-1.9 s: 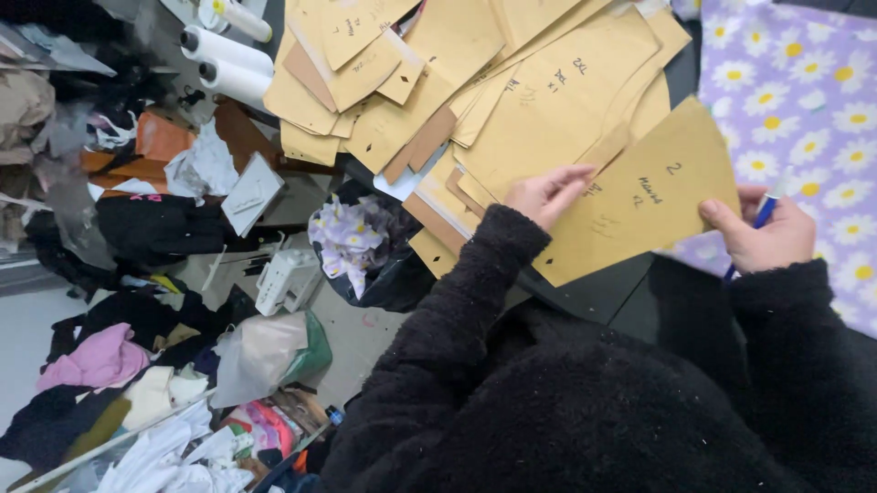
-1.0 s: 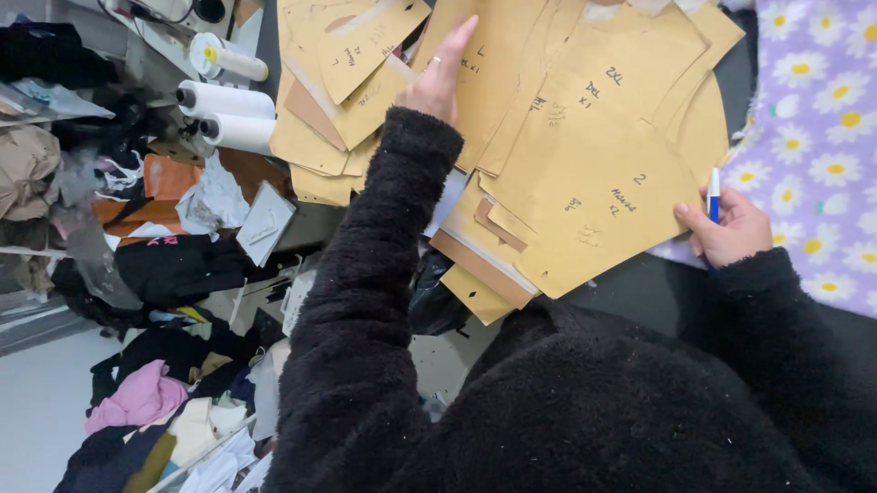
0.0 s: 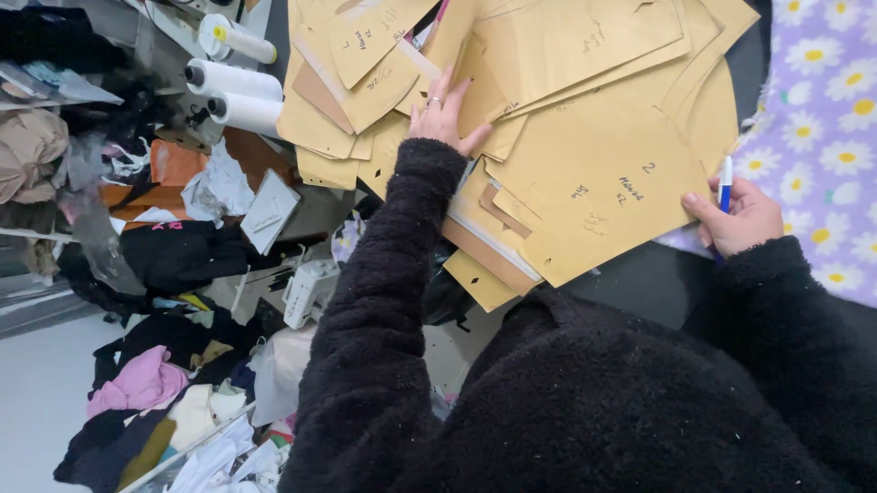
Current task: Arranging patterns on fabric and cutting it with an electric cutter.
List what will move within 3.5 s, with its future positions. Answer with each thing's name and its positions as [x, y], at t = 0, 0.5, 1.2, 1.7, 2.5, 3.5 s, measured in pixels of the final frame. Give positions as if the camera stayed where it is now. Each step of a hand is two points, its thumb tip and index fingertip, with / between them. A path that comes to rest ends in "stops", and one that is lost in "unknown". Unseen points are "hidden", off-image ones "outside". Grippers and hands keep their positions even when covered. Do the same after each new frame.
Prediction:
small tan sleeve pattern marked 2: [612, 197] [608, 197] [614, 194] [613, 197] [614, 195] [575, 210]
blue pen with white cap: [725, 193] [724, 192] [728, 190] [728, 192] [725, 188] [673, 201]
long tan sleeve pattern marked 8: [447, 48] [417, 42] [378, 54] [379, 57] [452, 49] [460, 38]
left hand: [481, 125]/[463, 79] [407, 107]/[415, 83] [372, 78]/[362, 38] [356, 84]/[371, 46] [517, 105]/[484, 65] [500, 69]/[494, 77]
right hand: [689, 197]/[700, 187] [690, 197]/[704, 186] [694, 197]/[704, 186] [691, 195]/[702, 185] [690, 195]/[701, 184] [651, 210]/[662, 189]

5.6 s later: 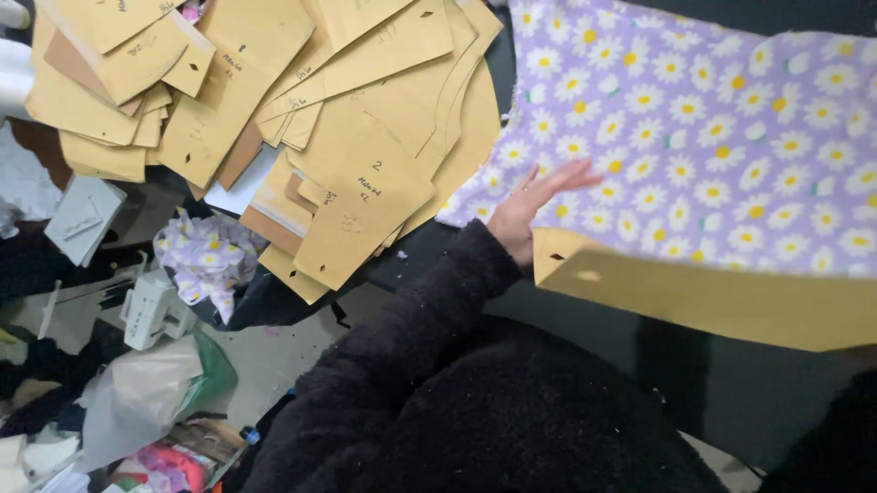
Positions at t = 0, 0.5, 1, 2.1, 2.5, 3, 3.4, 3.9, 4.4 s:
wide tan sleeve pattern marked 4: [706, 301] [626, 162] [617, 155] [633, 146] stops
blue pen with white cap: hidden [776, 109] [766, 114] [822, 89] [863, 98] [865, 82] [868, 69] outside [861, 326]
purple daisy-print fabric: [692, 144] [692, 144] [692, 144] [761, 136] [784, 123] [799, 126] [771, 133] [767, 156] [759, 177]
left hand: [581, 241]/[587, 173] [527, 220]/[532, 227] [503, 204]/[499, 205] [526, 34]/[524, 19] [522, 48]/[515, 42] outside [528, 18]/outside [482, 224]/[475, 210] [485, 227]/[473, 225]

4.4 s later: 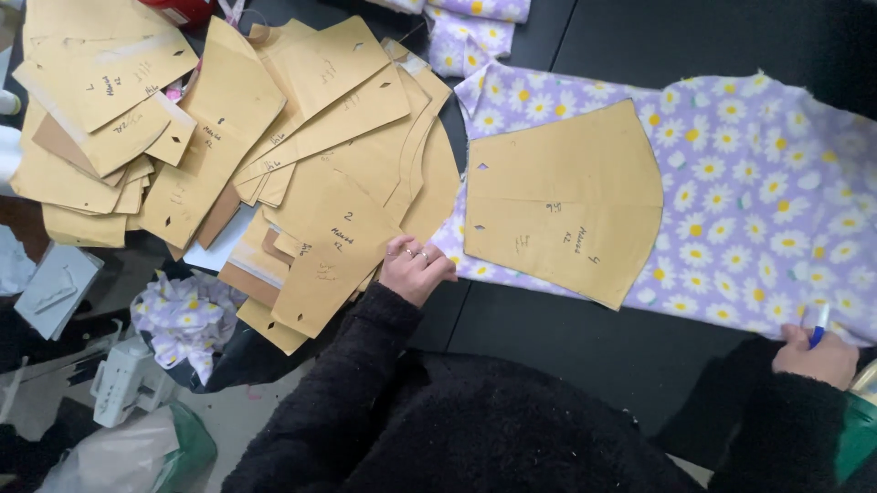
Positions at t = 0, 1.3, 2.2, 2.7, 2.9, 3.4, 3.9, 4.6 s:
wide tan sleeve pattern marked 4: [569, 200] [587, 248] [591, 233] [590, 235] [588, 229] [589, 230] [587, 217] [587, 217]
blue pen with white cap: [817, 333] [826, 322] [695, 281] [694, 280] [692, 277] [694, 273] [753, 285] [725, 200]
purple daisy-print fabric: [699, 205] [707, 239] stops
left hand: [457, 269]/[445, 267] [481, 290]/[481, 270] [498, 184]/[488, 177] [479, 199]/[470, 189] [475, 257]/[465, 244] [485, 261]/[473, 251] [629, 271]/[652, 217] [664, 257]/[678, 166]
right hand: [797, 334]/[804, 347] [766, 303]/[784, 309] [664, 274]/[679, 274] [664, 274]/[679, 271] [663, 271]/[680, 267] [664, 270]/[682, 266] [738, 262]/[736, 269] [722, 203]/[724, 194]

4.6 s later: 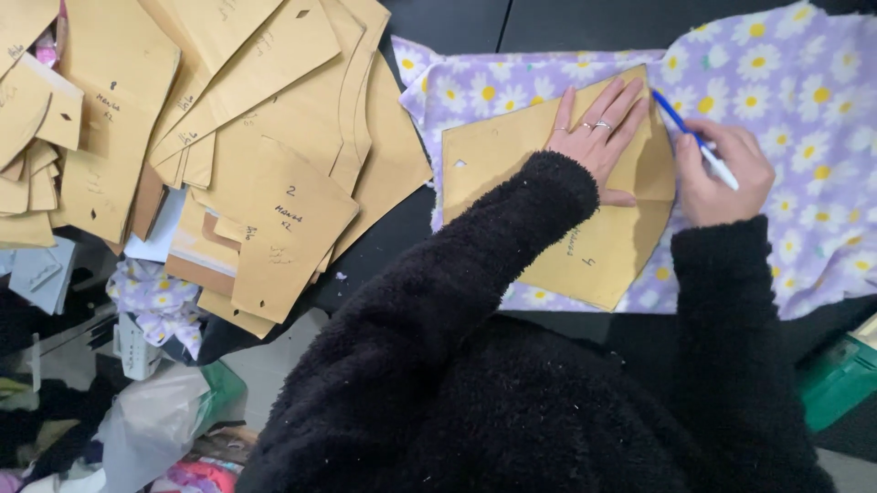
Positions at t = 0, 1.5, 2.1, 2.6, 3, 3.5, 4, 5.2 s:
wide tan sleeve pattern marked 4: [562, 185] [562, 185] [562, 185] [562, 185] [562, 185] [562, 185] [562, 185] [624, 371]
blue pen with white cap: [693, 140] [444, 315] [581, 339] [394, 226] [391, 125] [439, 93] [638, 47] [850, 432]
left hand: [627, 209]/[640, 99] [448, 235]/[453, 232] [430, 230]/[446, 225] [477, 256]/[484, 228] [473, 258]/[479, 230] [469, 210]/[473, 180] [473, 212]/[463, 147] [481, 345]/[469, 307]
right hand: [691, 144]/[693, 133] [485, 269]/[484, 258] [620, 297]/[618, 292] [439, 204]/[437, 196] [429, 126]/[433, 121] [461, 84]/[465, 80] [642, 40]/[645, 39] [733, 420]/[741, 415]

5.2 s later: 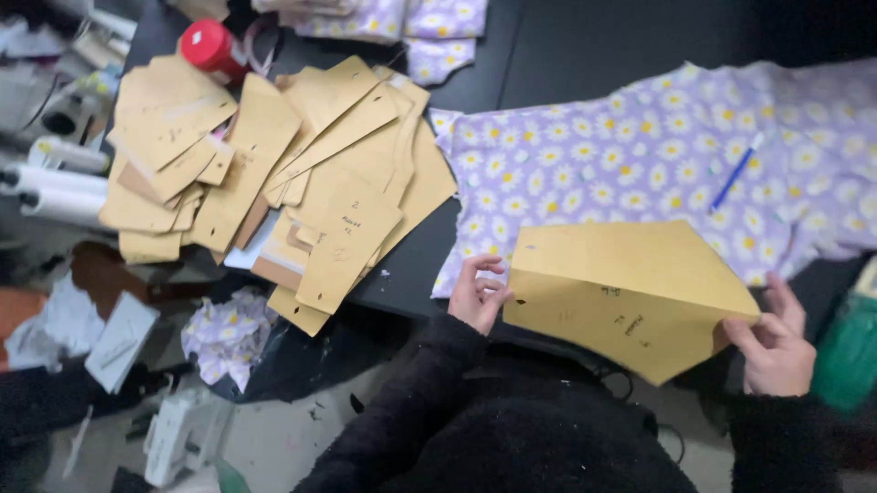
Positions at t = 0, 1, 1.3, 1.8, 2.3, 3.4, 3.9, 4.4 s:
wide tan sleeve pattern marked 4: [628, 292] outside outside hidden hidden hidden hidden hidden
green electric rotary cutter: [850, 345] [850, 345] [850, 345] [850, 345] hidden [641, 386] [648, 363] [654, 343]
left hand: [508, 288]/[494, 252] [580, 371]/[596, 367] [606, 424]/[616, 421] [576, 421]/[582, 408] [518, 364]/[525, 355] [569, 303]/[600, 300] stops
right hand: [729, 313]/[736, 311] outside outside [772, 354]/[813, 347] unknown

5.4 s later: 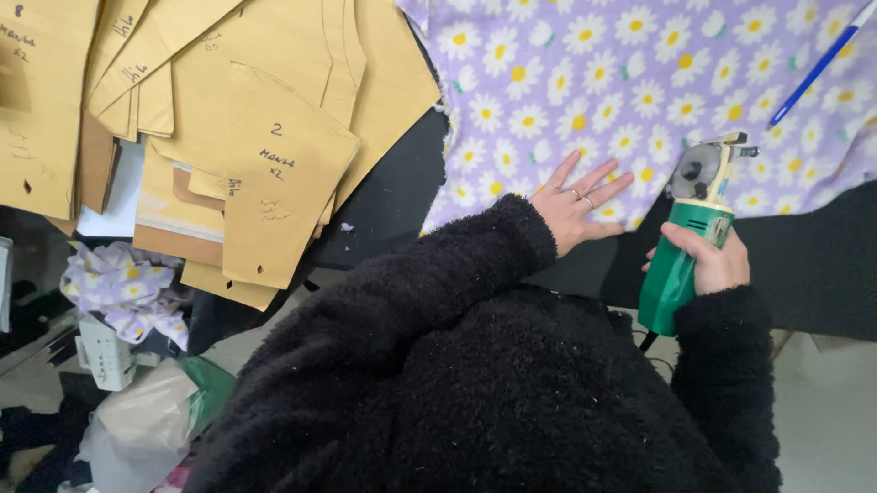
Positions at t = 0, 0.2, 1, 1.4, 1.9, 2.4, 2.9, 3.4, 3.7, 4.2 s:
green electric rotary cutter: [693, 233] [702, 222] [730, 182] [743, 167] [762, 138] [765, 128] [774, 169] [775, 170] [784, 146] [787, 118]
left hand: [592, 230]/[621, 228] [586, 226]/[622, 227] [646, 132]/[653, 76] [656, 114]/[645, 26] [656, 109]/[647, 23] [668, 70]/[666, 5] [680, 38]/outside [696, 86]/outside [693, 94]/outside [697, 94]/outside
right hand: [670, 228]/[678, 221] [678, 219]/[683, 212] [701, 188]/[704, 180] [712, 184]/[718, 169] [732, 161]/[742, 140] [734, 159]/[744, 133] [748, 199]/[765, 167] [745, 200]/[764, 162] [749, 180]/[762, 145] [758, 155]/[771, 117]

